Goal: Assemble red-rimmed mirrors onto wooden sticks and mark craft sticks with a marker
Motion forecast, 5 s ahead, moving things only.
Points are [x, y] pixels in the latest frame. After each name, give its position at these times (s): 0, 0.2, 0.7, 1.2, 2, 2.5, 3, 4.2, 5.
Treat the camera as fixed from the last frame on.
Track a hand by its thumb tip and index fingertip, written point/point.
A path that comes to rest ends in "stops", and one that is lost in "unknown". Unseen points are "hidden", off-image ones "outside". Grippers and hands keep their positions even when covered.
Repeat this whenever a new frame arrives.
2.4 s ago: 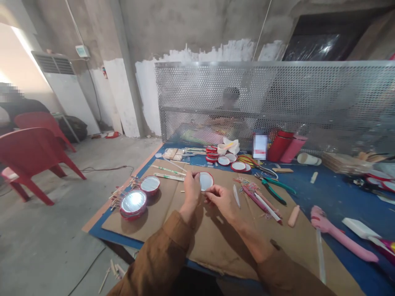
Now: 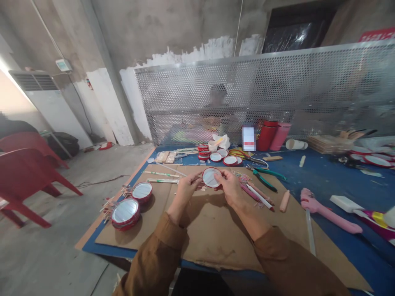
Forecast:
red-rimmed round mirror: [212, 178] [212, 177] [208, 181] [205, 187] [204, 190] [204, 191] [205, 192] [206, 194] [209, 197]
left hand: [203, 179]/[206, 172] [203, 179]/[206, 173] [199, 177]/[201, 176] [204, 179]/[203, 180] [203, 181]/[202, 181] [202, 182]/[201, 182] [205, 182]/[204, 182] [205, 186]/[204, 187] [210, 187]/[212, 185]
right hand: [213, 173]/[214, 174] [213, 174]/[212, 174] [209, 177]/[206, 176] [207, 182]/[206, 179] [206, 182]/[207, 182] [206, 181]/[206, 183] [206, 181]/[206, 182] [239, 187]/[233, 186] [210, 185]/[213, 188]

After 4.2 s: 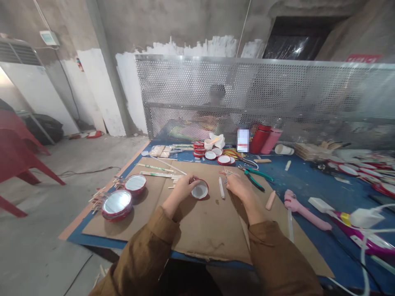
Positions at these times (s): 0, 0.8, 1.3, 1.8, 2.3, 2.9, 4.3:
red-rimmed round mirror: [199, 190] [202, 192] [202, 192] [202, 190] [196, 184] [189, 179] [189, 181]
left hand: [199, 182]/[198, 183] [204, 183]/[206, 182] [204, 183]/[204, 184] [199, 180]/[200, 180] [191, 176]/[193, 177] [182, 174]/[183, 174] [186, 174]/[188, 174]
right hand: [230, 185]/[225, 184] [205, 181]/[206, 185] [207, 175]/[207, 179] [207, 175]/[210, 177] [205, 184]/[206, 187] [193, 187]/[195, 191] [199, 178]/[197, 175]

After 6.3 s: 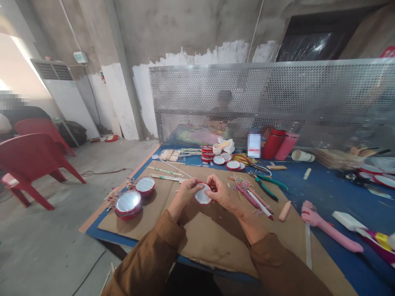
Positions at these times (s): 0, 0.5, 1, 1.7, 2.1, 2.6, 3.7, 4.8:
red-rimmed round mirror: [203, 194] [205, 200] [204, 200] [204, 201] [205, 201] [205, 204] stops
left hand: [204, 186]/[203, 187] [207, 191]/[206, 189] [206, 190]/[207, 191] [207, 189]/[207, 192] [209, 190]/[208, 191] [207, 192]/[208, 195] [208, 191]/[206, 196] [210, 193]/[210, 190]
right hand: [206, 192]/[208, 186] [210, 188]/[208, 187] [240, 187]/[235, 188] [231, 180]/[229, 183] [226, 182]/[225, 185] [236, 186]/[233, 187] [241, 178]/[238, 181] [207, 190]/[209, 192]

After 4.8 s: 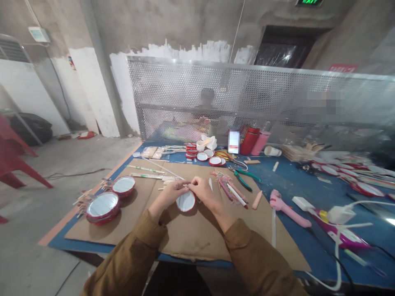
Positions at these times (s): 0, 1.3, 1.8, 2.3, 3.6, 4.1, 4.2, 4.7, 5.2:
red-rimmed round mirror: [186, 201] [182, 200] [183, 198] [183, 190] [173, 194] [172, 194] stops
left hand: [192, 189]/[193, 186] [188, 187]/[184, 190] [191, 185]/[185, 188] [183, 177]/[181, 181] [170, 180]/[169, 185] [168, 178]/[166, 185] [167, 179]/[166, 185] [163, 179]/[162, 184] [163, 179]/[163, 184]

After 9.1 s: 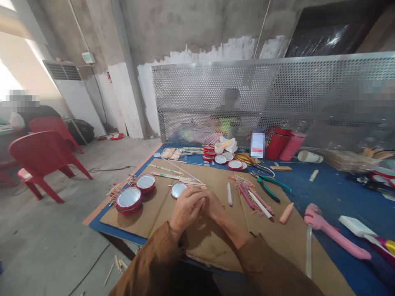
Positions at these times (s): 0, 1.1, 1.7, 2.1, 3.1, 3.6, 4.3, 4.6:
left hand: [204, 199]/[211, 199] [238, 175]/[239, 183] unknown

